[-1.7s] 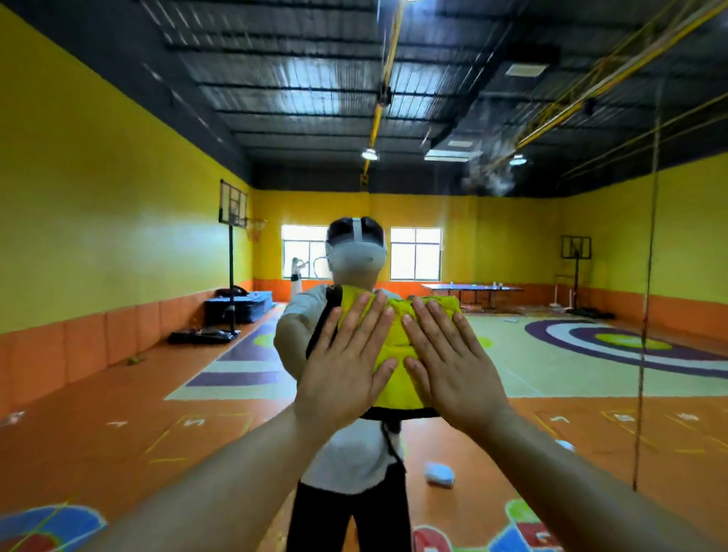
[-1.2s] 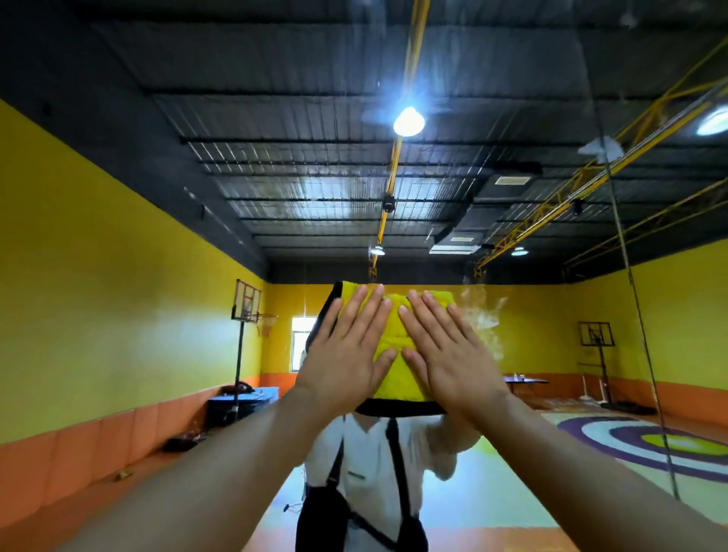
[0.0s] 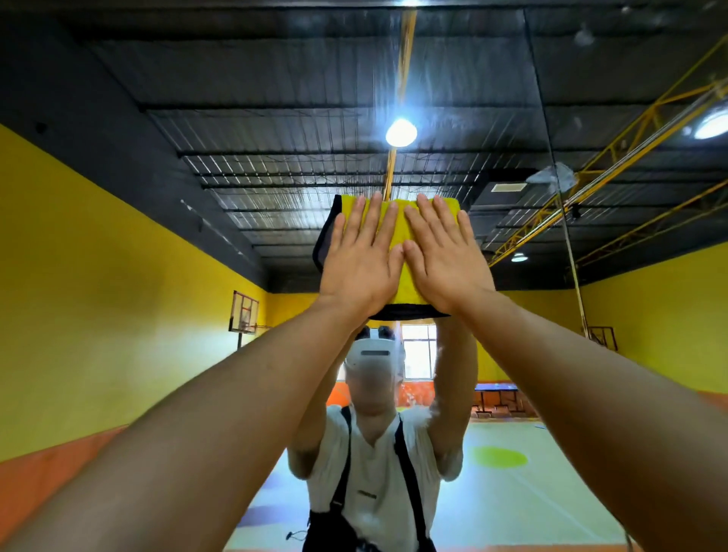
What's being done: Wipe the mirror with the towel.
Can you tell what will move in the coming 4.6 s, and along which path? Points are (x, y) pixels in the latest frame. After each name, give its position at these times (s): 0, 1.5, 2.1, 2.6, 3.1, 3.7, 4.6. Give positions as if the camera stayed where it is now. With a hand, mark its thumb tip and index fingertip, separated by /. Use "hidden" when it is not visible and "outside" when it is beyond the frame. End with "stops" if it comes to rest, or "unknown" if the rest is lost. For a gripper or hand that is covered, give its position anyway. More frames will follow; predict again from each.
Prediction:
yellow towel with black trim: (395, 255) (420, 505) outside outside outside outside outside
left hand: (397, 245)/(388, 205) (414, 497)/(400, 440) outside outside outside outside outside
right hand: (410, 242)/(413, 209) (435, 497)/(439, 444) outside outside outside outside outside

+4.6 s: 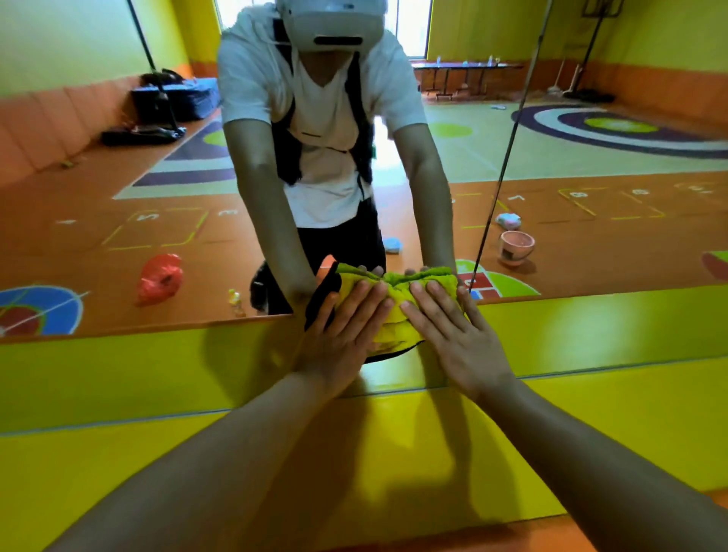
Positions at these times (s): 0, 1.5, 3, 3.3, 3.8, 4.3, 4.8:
yellow towel with black trim: (389, 315) hidden hidden hidden hidden hidden outside

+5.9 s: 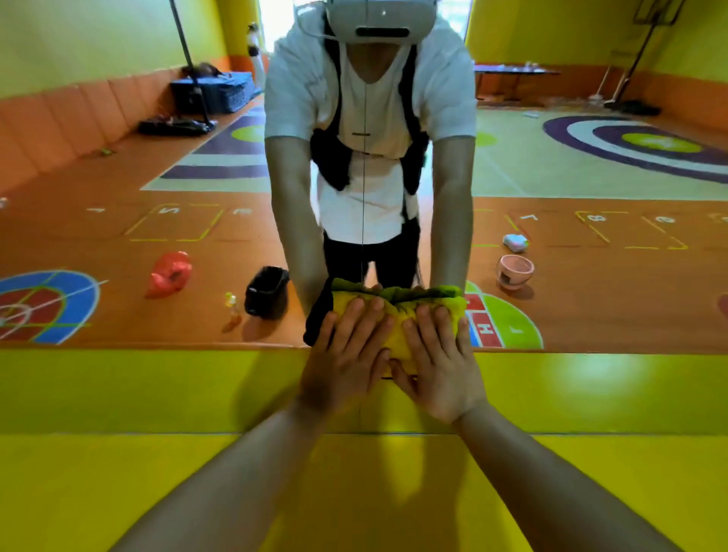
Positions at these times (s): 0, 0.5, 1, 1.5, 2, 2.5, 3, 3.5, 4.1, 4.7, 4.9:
yellow towel with black trim: (391, 333) (383, 402) (416, 418) (479, 355) (592, 110) outside hidden hidden hidden hidden hidden
left hand: (391, 351)/(390, 311) (378, 422)/(379, 396) (407, 430)/(412, 407) (473, 366)/(473, 325) (598, 138)/(585, 38) outside unknown
right hand: (392, 358)/(405, 311) (397, 419)/(395, 396) (442, 432)/(432, 408) (516, 360)/(506, 328) (644, 139)/(660, 40) outside unknown

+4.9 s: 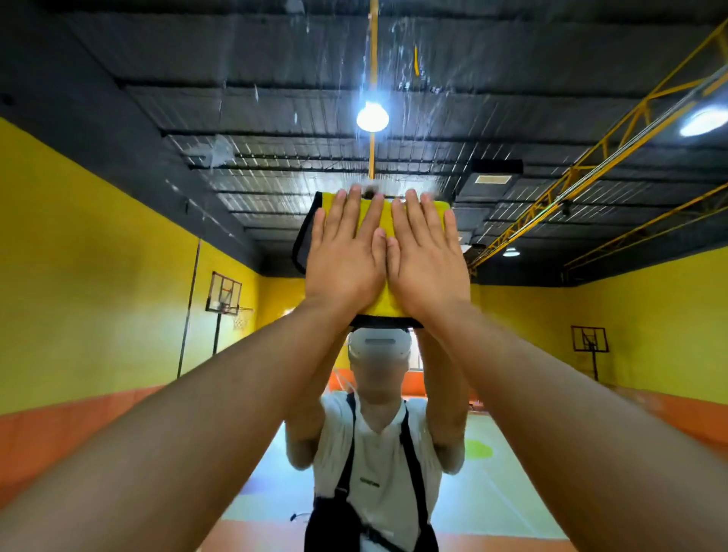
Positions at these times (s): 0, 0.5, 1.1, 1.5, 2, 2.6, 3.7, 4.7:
yellow towel with black trim: (380, 259) (380, 352) (368, 518) outside outside outside outside (478, 294)
left hand: (376, 231)/(372, 196) (373, 325)/(368, 284) (365, 493)/(359, 435) outside outside outside outside (487, 306)/(459, 256)
right hand: (395, 239)/(402, 202) (395, 331)/(404, 287) (387, 495)/(398, 437) outside outside outside outside (493, 317)/(488, 251)

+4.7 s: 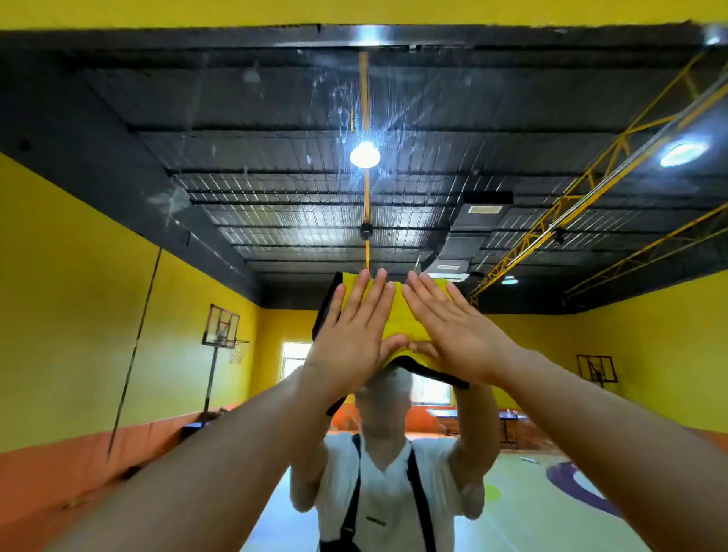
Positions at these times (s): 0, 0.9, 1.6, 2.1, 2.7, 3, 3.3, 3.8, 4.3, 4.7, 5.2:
yellow towel with black trim: (397, 322) (405, 308) (476, 324) (491, 411) outside outside outside outside outside outside outside
left hand: (403, 333)/(385, 288) (403, 283)/(397, 247) (477, 309)/(464, 272) (484, 400)/(473, 356) (488, 545)/(477, 485) outside outside outside outside outside outside
right hand: (406, 343)/(407, 283) (415, 287)/(423, 254) (495, 312)/(493, 272) (507, 404)/(510, 356) (515, 551)/(513, 489) outside outside outside outside outside outside

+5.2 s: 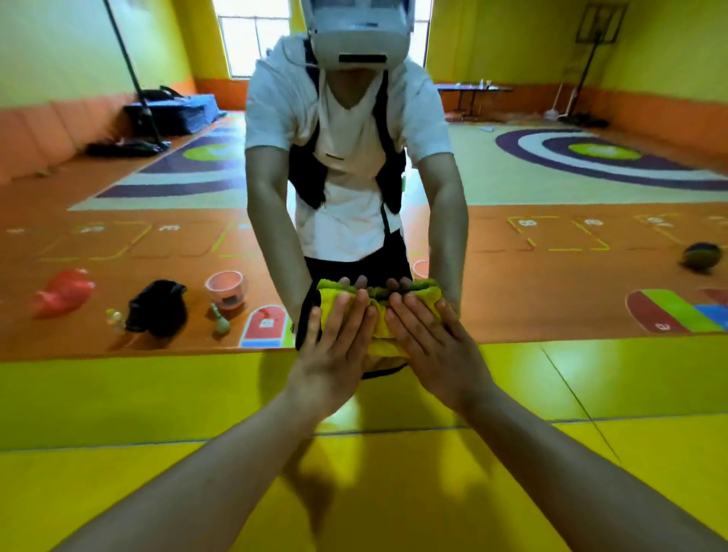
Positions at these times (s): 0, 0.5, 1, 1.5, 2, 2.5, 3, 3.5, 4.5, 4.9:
yellow towel with black trim: (379, 328) outside outside hidden hidden hidden hidden outside (469, 316) (449, 385)
left hand: (370, 343)/(366, 303) outside unknown
right hand: (412, 335)/(392, 305) outside unknown

